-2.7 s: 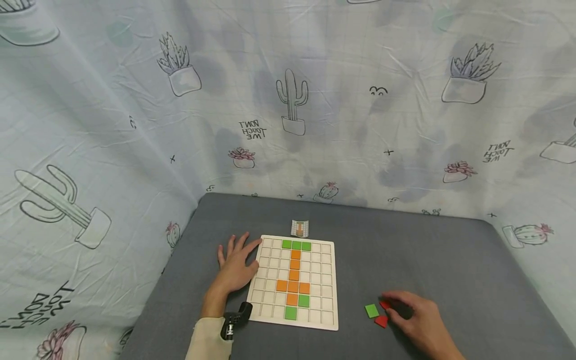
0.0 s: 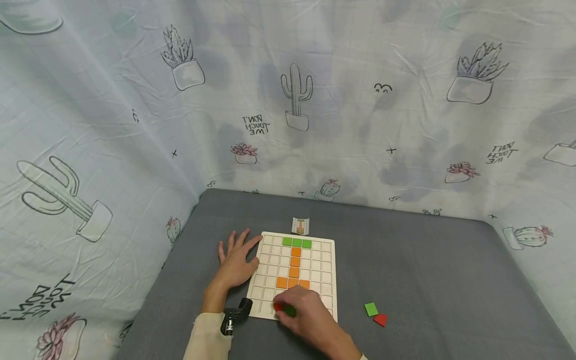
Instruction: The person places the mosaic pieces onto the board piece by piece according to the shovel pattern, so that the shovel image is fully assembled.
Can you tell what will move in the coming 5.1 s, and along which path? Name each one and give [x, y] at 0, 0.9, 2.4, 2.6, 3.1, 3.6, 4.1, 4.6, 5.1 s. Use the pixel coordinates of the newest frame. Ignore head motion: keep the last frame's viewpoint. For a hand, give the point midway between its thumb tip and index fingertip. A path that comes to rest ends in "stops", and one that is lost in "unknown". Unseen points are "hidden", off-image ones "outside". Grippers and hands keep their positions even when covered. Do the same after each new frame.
red quarter-circle tile: [381, 319] [381, 319] [381, 319] [381, 319] [378, 321] [368, 321] [367, 320] [368, 323] [368, 325]
right hand: [271, 312] [275, 311] [381, 312] [382, 319] [378, 329] [366, 335] [364, 322] [360, 326] [365, 330]

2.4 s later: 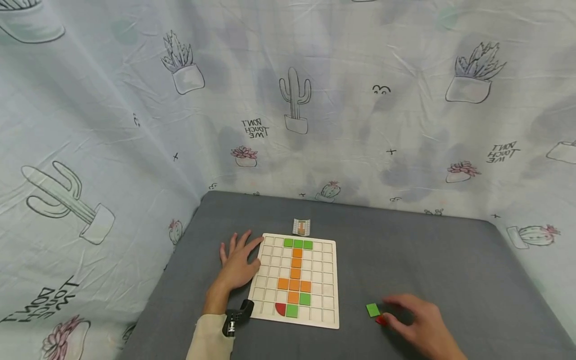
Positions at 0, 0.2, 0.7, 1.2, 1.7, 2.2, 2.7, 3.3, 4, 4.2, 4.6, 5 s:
red quarter-circle tile: [382, 320] [382, 320] [379, 322] [369, 321] [368, 320] [369, 324] [370, 325] [362, 325] [327, 321] [318, 321] [305, 318] [302, 316]
right hand: [382, 312] [383, 320] [380, 330] [368, 335] [365, 322] [361, 326] [366, 330] [358, 328] [320, 327] [312, 327] [299, 324] [294, 322]

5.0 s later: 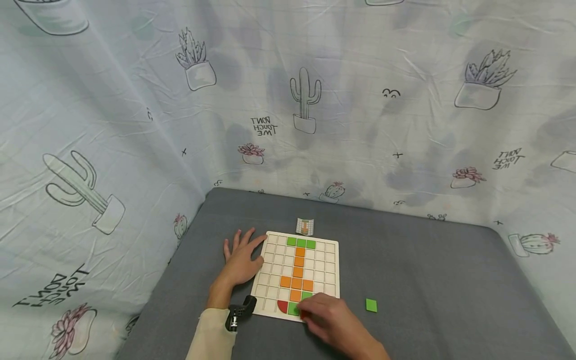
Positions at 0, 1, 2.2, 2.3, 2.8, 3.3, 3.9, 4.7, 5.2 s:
right hand: [296, 320] [297, 313] [338, 297] [345, 295] [380, 293] [380, 301] [376, 305] stops

